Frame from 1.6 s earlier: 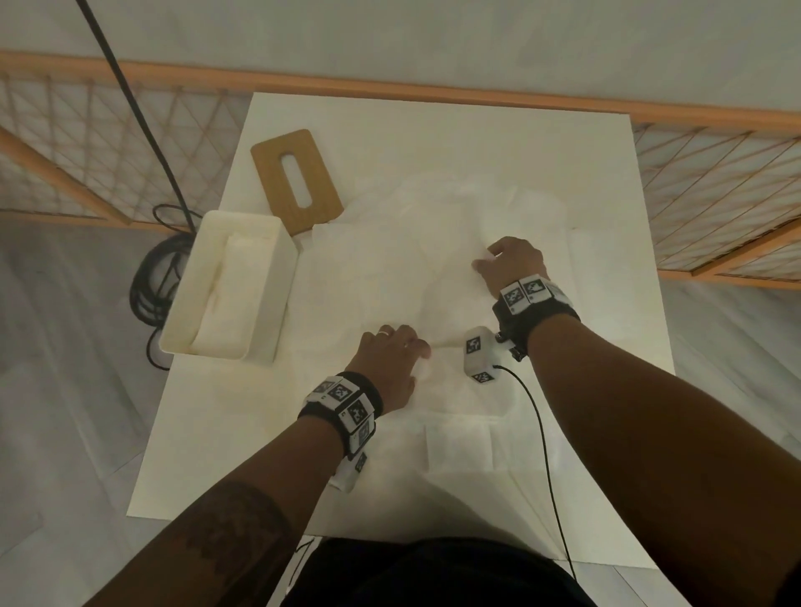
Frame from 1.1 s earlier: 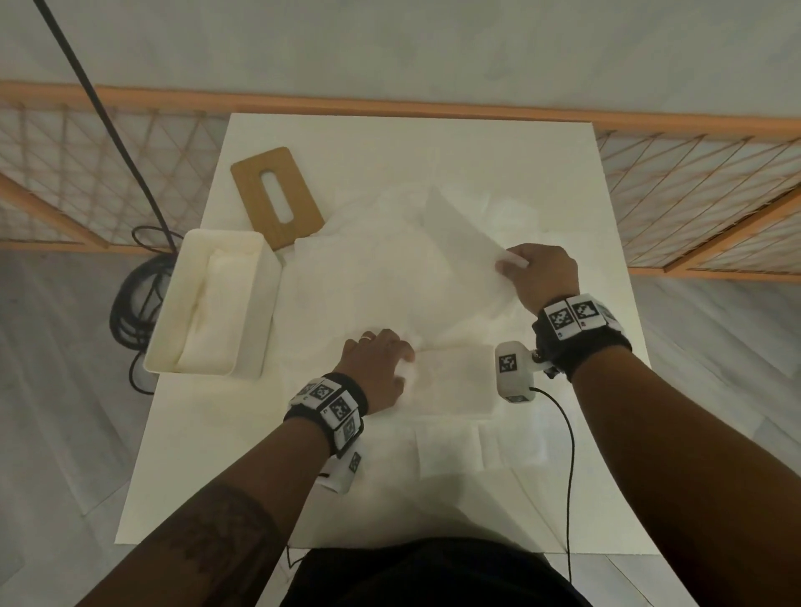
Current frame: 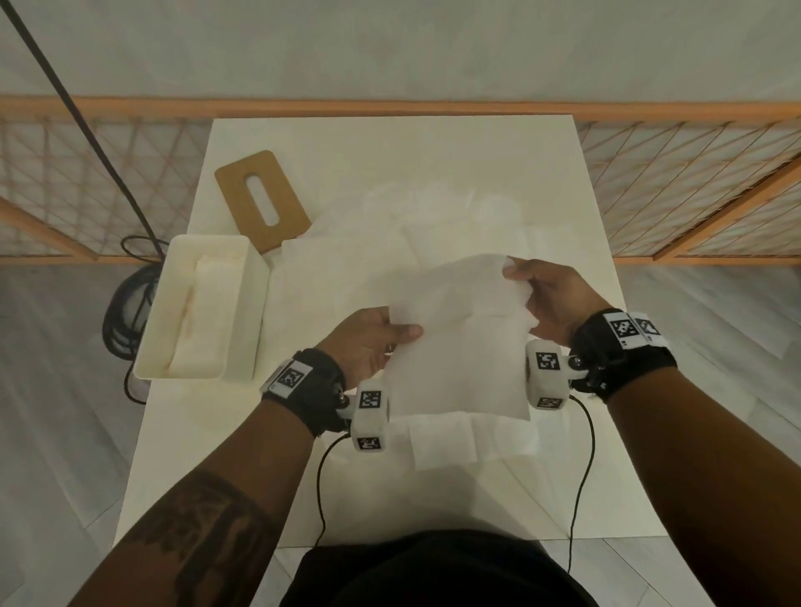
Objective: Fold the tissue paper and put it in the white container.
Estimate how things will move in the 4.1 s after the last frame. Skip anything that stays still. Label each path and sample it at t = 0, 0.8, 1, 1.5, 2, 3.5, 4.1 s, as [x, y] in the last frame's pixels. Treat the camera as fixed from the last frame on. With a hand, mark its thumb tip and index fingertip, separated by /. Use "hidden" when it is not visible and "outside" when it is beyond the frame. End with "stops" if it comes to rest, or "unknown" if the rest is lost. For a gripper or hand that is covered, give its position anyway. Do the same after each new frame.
white tissue sheet: [458, 338] [427, 355] [426, 374] [424, 378] [422, 373] [431, 386] [431, 386]
white tissue sheet: [463, 243] [463, 243] [463, 243] [463, 243] [463, 243] [450, 266] [473, 250]
left hand: [423, 335]/[428, 323] [364, 351]/[381, 338] [362, 357]/[385, 357] [377, 377]/[381, 368] [370, 341]/[373, 342] [409, 321]/[401, 313] [403, 301]/[396, 297]
right hand: [506, 268]/[477, 270] [484, 345]/[463, 340] [495, 328]/[465, 349] [471, 353]/[466, 341] [465, 339]/[469, 348] [463, 263]/[485, 246] [488, 242]/[499, 240]

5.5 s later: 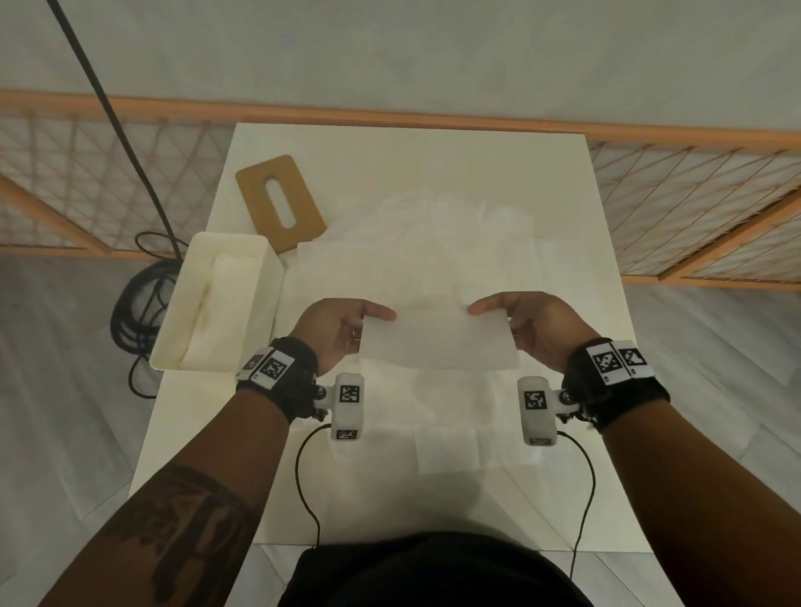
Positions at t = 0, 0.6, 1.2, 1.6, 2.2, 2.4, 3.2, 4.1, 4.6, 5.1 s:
white tissue sheet: [438, 335] [438, 383] [432, 385] [436, 388] hidden hidden hidden hidden hidden hidden
stack of folded white tissues: [436, 400] [436, 400] [436, 400] [436, 400] [438, 369] [443, 373] [432, 375] [437, 339] [441, 364] [435, 346]
left hand: [361, 324]/[390, 320] [390, 374]/[401, 361] [379, 382]/[383, 366] [417, 386]/[417, 351] [393, 363]/[409, 346] [394, 373]/[405, 364] [398, 363]/[376, 341] [443, 343]/[427, 315] [438, 380]/[419, 337] [417, 364]/[407, 331]
right hand: [510, 323]/[473, 317] [483, 377]/[475, 368] [472, 375]/[471, 363] [452, 378]/[448, 350] [472, 362]/[468, 340] [477, 371]/[473, 348] [467, 365]/[484, 334] [501, 286]/[457, 309] [443, 347]/[448, 335] [440, 344]/[455, 320]

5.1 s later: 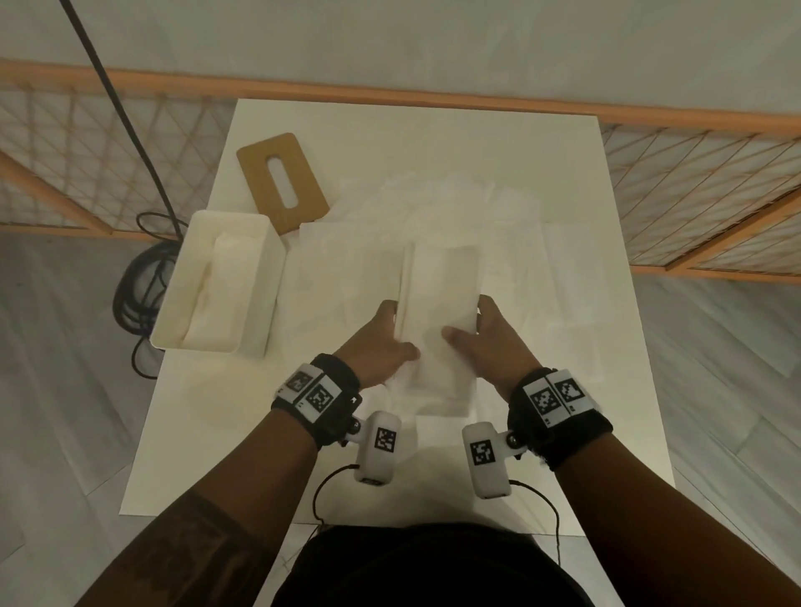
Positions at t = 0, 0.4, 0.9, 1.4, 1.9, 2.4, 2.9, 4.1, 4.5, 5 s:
stack of folded white tissues: [438, 328] [437, 318] [402, 305] [152, 263] [166, 257] [134, 258] [177, 271] [238, 274] stops
white tissue sheet: hidden hidden hidden hidden hidden hidden hidden [357, 277] [398, 294] [415, 298]
left hand: [419, 348]/[410, 314] [428, 361]/[414, 314] [383, 329]/[366, 274] [177, 297]/[182, 277] [201, 314]/[211, 296] [200, 295]/[201, 299] [218, 317]/[219, 260] [358, 299]/[359, 269] [367, 279]/[358, 275] [358, 318]/[366, 302]
right hand: [443, 328]/[459, 304] [445, 329]/[468, 301] [425, 328]/[446, 270] [230, 283]/[209, 262] [225, 306]/[221, 293] [220, 283]/[226, 272] [253, 311]/[247, 255] [418, 294]/[411, 280] [409, 343]/[425, 304] [461, 315]/[451, 301]

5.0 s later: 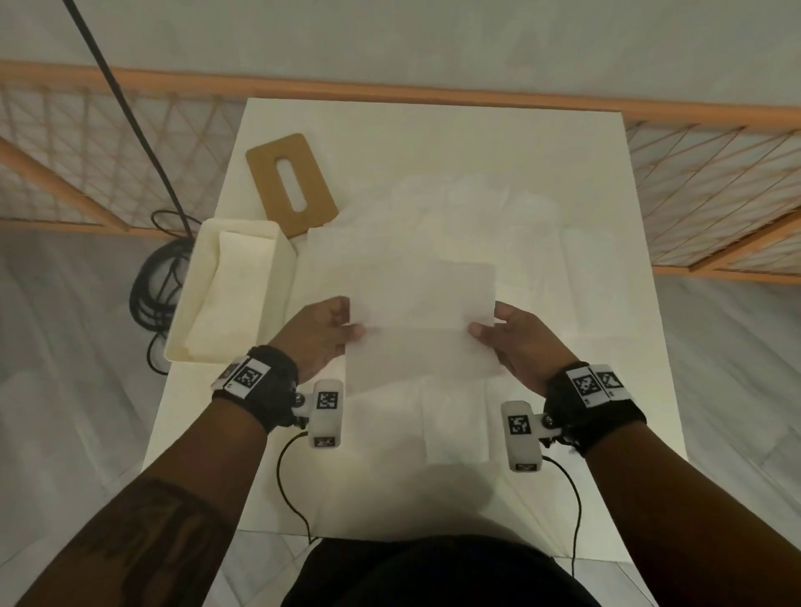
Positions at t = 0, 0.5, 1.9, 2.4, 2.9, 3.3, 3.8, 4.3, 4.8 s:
white tissue sheet: [421, 325] [427, 374] [471, 404] [471, 404] [471, 404] [471, 404] hidden hidden hidden
white tissue sheet: [513, 269] [513, 269] [559, 275] [521, 312] [431, 320] [421, 324] [439, 376] [442, 383] [441, 434]
left hand: [364, 330]/[373, 313] [377, 352]/[375, 350] [475, 294]/[460, 314] [481, 285]/[499, 309] [385, 292]/[394, 275] [367, 329]/[378, 310] [373, 359]/[396, 366] [388, 369]/[396, 365] [384, 426]/[389, 398]
right hand: [471, 329]/[461, 313] [498, 353]/[471, 349] [588, 243]/[576, 239] [536, 257]/[512, 253] [494, 294]/[474, 289] [479, 326]/[469, 313] [518, 344]/[488, 361] [490, 383]/[482, 371] [489, 436]/[480, 424]

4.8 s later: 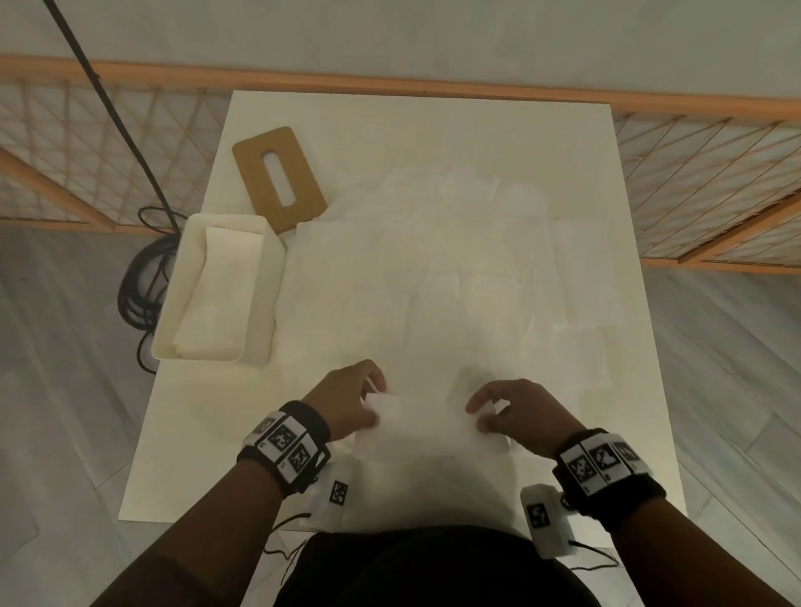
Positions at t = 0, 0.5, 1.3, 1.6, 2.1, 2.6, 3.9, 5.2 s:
white tissue sheet: [432, 426] [426, 385] [420, 381] [420, 381] [420, 381] hidden hidden hidden
white tissue sheet: hidden [424, 276] [414, 272] [405, 279] [477, 268] [464, 318] [431, 370] [458, 376]
left hand: [375, 419]/[380, 392] [377, 373]/[381, 342] [394, 362]/[392, 353] [387, 363]/[392, 351] [434, 266]/[424, 281] [390, 296]/[408, 284] [385, 360]/[384, 343] [435, 253]/[435, 276]
right hand: [480, 427]/[471, 415] [474, 383]/[476, 348] [403, 311]/[408, 290] [440, 264]/[451, 258] [515, 249]/[509, 248] [533, 304]/[517, 291] [478, 329]/[483, 313] [534, 244]/[521, 231]

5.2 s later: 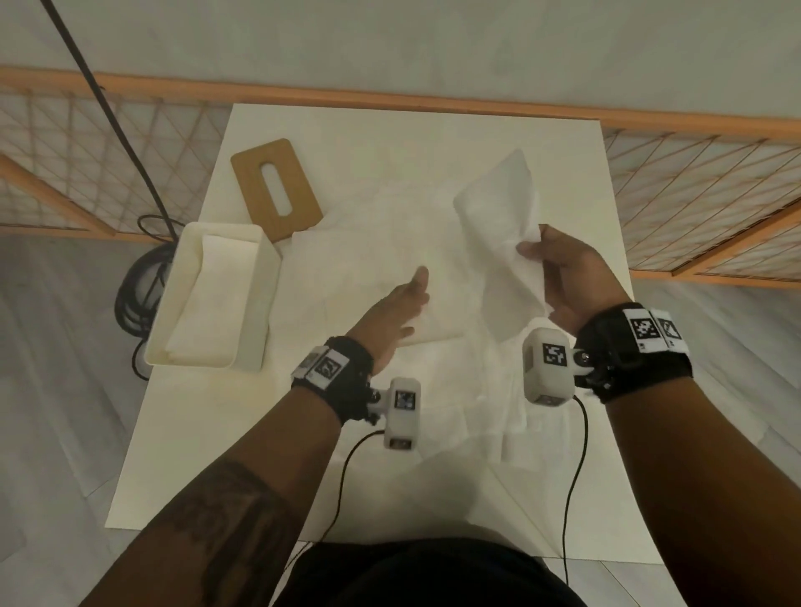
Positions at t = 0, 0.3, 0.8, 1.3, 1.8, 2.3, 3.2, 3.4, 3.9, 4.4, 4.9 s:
white tissue sheet: [503, 244] [471, 277] [410, 307] [410, 363] [415, 381] [408, 380] stops
white tissue sheet: hidden hidden hidden hidden [357, 285] [357, 285] [351, 284] [353, 284] [412, 259] [382, 289] [392, 295]
left hand: [425, 262]/[427, 286] [430, 288]/[446, 291] [348, 308]/[361, 298] [340, 353]/[369, 353] [369, 376]/[374, 371] [378, 375]/[385, 342] [394, 368]/[395, 347] [392, 373]/[392, 349] [391, 317]/[372, 239] [360, 278]/[387, 271] [339, 294]/[324, 272]
right hand: [522, 254]/[510, 242] [504, 272]/[475, 257] [467, 307]/[464, 297] [491, 328]/[464, 338] [473, 362]/[464, 352] [431, 314]/[427, 302] [376, 304]/[379, 279] [387, 284]/[392, 265] [450, 243]/[457, 224] [455, 262]/[439, 271] [451, 277]/[473, 262]

